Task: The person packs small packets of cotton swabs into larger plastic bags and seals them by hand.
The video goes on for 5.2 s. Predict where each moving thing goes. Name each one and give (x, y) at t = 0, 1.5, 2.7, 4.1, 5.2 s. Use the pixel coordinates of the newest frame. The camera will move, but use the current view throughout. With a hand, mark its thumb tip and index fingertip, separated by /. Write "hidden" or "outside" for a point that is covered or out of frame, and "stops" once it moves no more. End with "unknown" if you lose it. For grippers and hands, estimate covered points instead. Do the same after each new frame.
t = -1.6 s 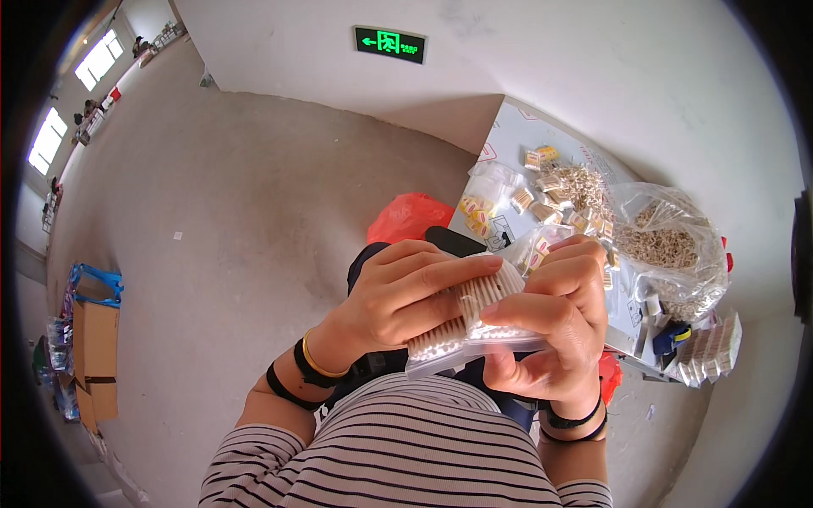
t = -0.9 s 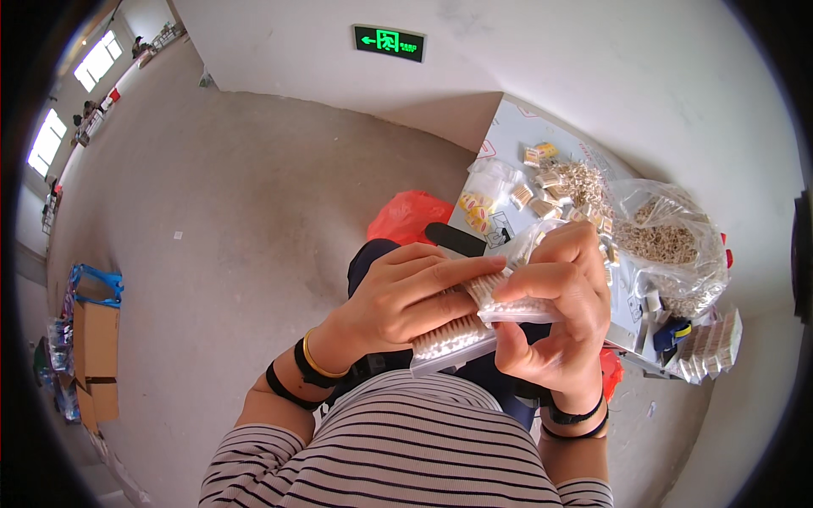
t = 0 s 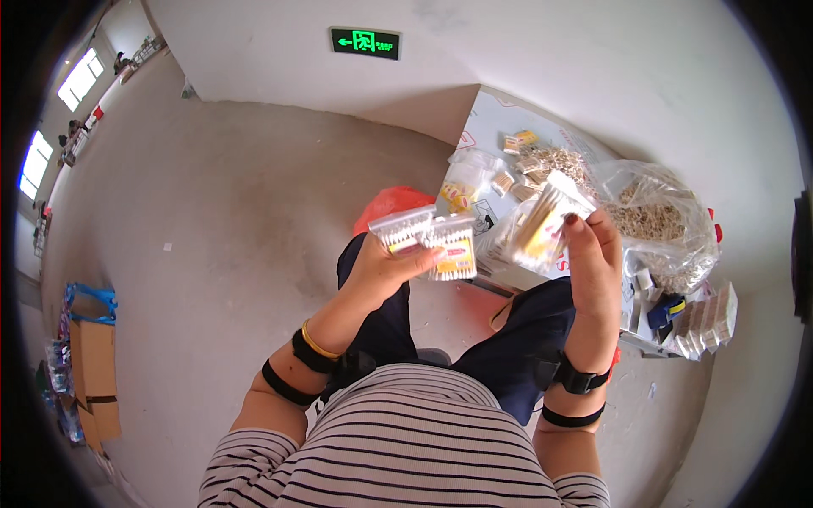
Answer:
large clear plastic bag of swab packets: (540, 231) (516, 236) stops
small cotton swab packets: (428, 239) (524, 279) (518, 267) (529, 198) (525, 224)
left hand: (440, 258)/(442, 223) (507, 284)/(511, 274) (502, 271)/(504, 262) (519, 202)/(511, 200) (516, 238)/(525, 215)
right hand: (565, 220)/(555, 205) (530, 224)/(527, 217) (530, 219)/(524, 215) (518, 215)/(519, 221) (529, 233)/(538, 246)

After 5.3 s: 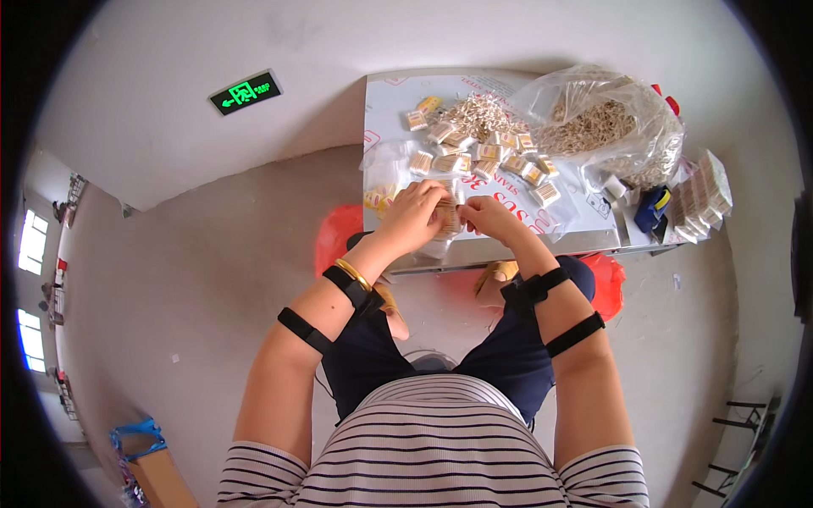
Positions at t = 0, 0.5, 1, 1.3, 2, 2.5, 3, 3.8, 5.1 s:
large clear plastic bag of swab packets: (443, 221) (437, 223) (470, 214) (464, 225) (464, 238) (462, 238) (460, 238) (460, 239) (466, 235)
left hand: (445, 221)/(444, 196) (426, 215)/(435, 195) (406, 229)/(400, 198) (420, 246)/(419, 228) (422, 248)/(415, 238) (423, 251)/(416, 239) (425, 251)/(418, 240) (430, 249)/(423, 238) (433, 248)/(425, 236)
right hand: (458, 209)/(467, 222) (436, 192)/(439, 208) (395, 192)/(395, 197) (411, 230)/(414, 233) (502, 214)/(505, 214) (498, 218)/(505, 211) (494, 231)/(486, 212) (479, 237)/(473, 220) (451, 252)/(445, 233)

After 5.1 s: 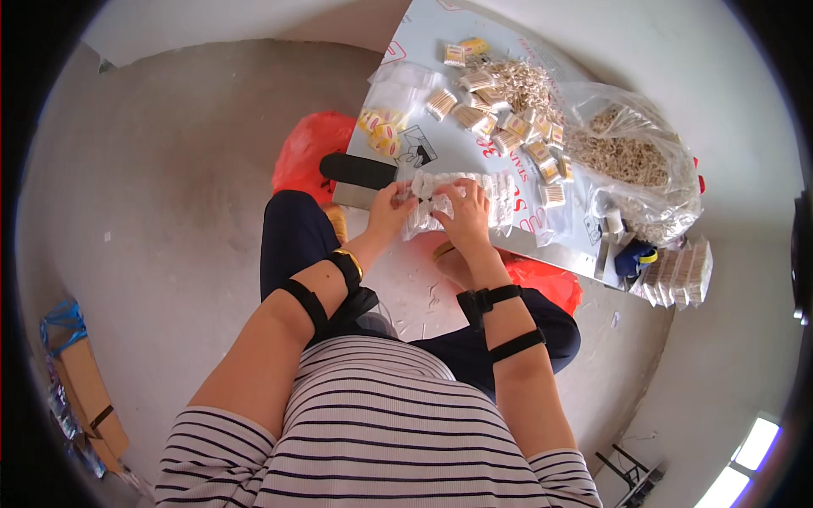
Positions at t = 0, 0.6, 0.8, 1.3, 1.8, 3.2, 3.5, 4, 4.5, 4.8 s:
large clear plastic bag of swab packets: (460, 203) (463, 203) (452, 204) (465, 205) (471, 174) (472, 184) (471, 189) (470, 187) (466, 193) (453, 192)
left hand: (417, 202)/(413, 184) (414, 195)/(412, 186) (413, 188)/(407, 192) (427, 184)/(427, 197) (498, 198)/(487, 190) (446, 215)/(456, 189) (448, 214)/(451, 190) (452, 193)/(457, 180) (448, 178)/(461, 162) (432, 185)/(454, 167)
right hand: (436, 215)/(439, 193) (419, 211)/(422, 189) (466, 196)/(477, 178) (504, 202)/(508, 211) (463, 201)/(464, 199) (509, 171)/(520, 173) (510, 176)/(510, 173) (503, 181)/(496, 173) (491, 178)/(488, 173) (450, 195)/(461, 180)

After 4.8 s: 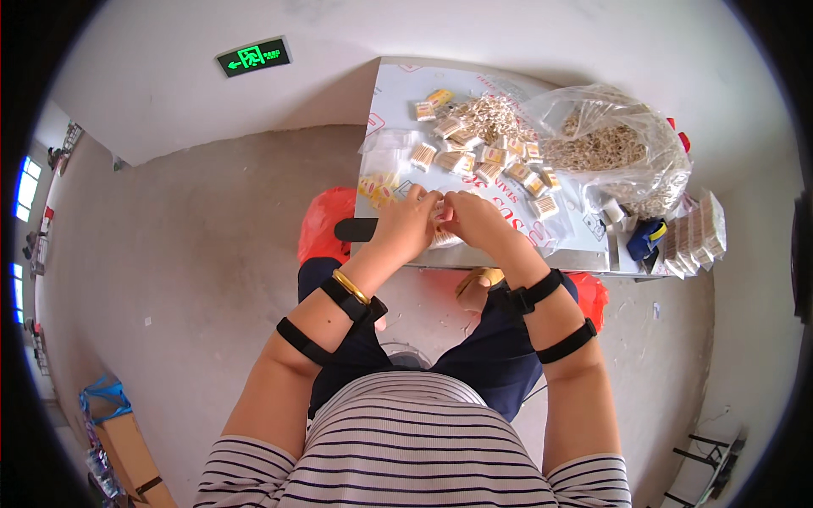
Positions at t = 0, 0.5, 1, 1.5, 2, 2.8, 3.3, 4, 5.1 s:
large clear plastic bag of swab packets: (443, 224) (444, 220) (442, 220) (439, 219) (449, 212) (453, 223) (448, 227) (451, 227) (451, 245)
left hand: (423, 222)/(437, 202) (418, 200)/(440, 181) (416, 218)/(411, 192) (418, 203)/(416, 205) (414, 200)/(410, 204) (407, 208)/(404, 216) (406, 214)/(400, 221) (424, 223)/(424, 208) (423, 222)/(416, 223)
right hand: (442, 227)/(448, 213) (428, 213)/(447, 211) (428, 215)/(441, 204) (442, 210)/(453, 214) (485, 215)/(482, 190) (500, 211)/(495, 211) (492, 216)/(485, 221) (485, 221)/(484, 219) (486, 227)/(486, 234)

